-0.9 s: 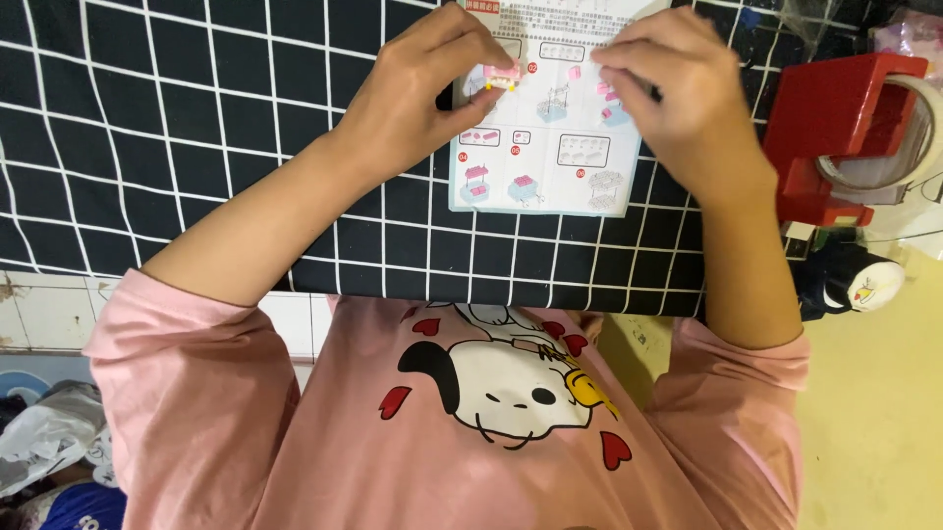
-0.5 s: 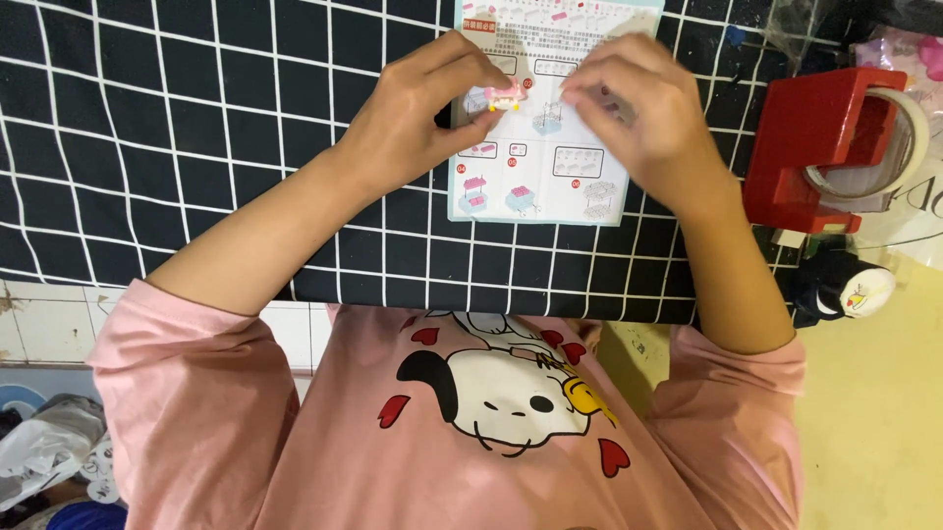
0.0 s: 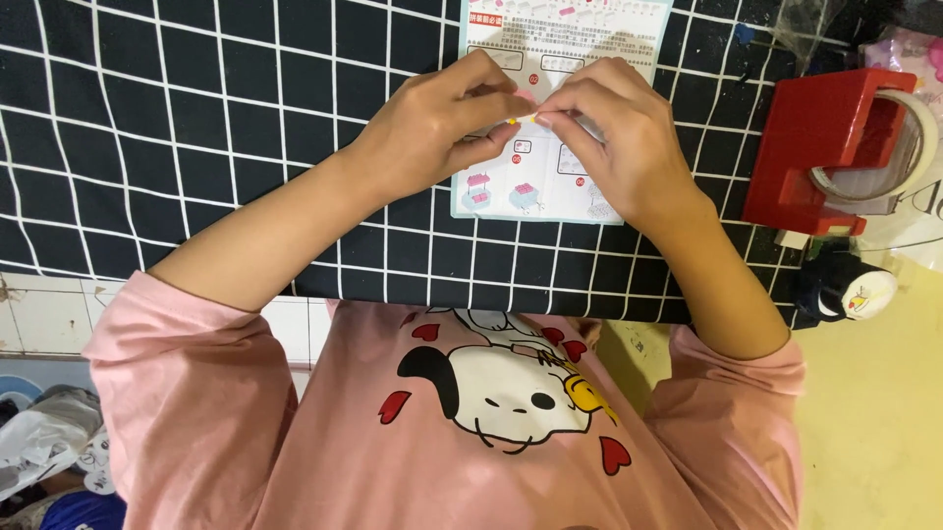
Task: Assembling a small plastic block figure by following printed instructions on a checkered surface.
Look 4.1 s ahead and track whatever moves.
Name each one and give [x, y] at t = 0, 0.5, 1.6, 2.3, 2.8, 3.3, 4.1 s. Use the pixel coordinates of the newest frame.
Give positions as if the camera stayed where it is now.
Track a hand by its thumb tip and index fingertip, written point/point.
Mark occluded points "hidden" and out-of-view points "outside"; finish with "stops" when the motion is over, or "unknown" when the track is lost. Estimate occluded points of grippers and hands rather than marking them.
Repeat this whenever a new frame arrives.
left hand: [513, 125]/[526, 105] [514, 121]/[525, 106] [514, 115]/[513, 102] [513, 118]/[508, 113] [510, 111]/[514, 95] [508, 113]/[514, 97] [508, 103]/[515, 89]
right hand: [540, 115]/[545, 109] [542, 108]/[535, 98] [529, 109]/[529, 94] [528, 112]/[537, 98] [521, 114]/[528, 105] [523, 105]/[532, 99] [649, 78]/[645, 70]

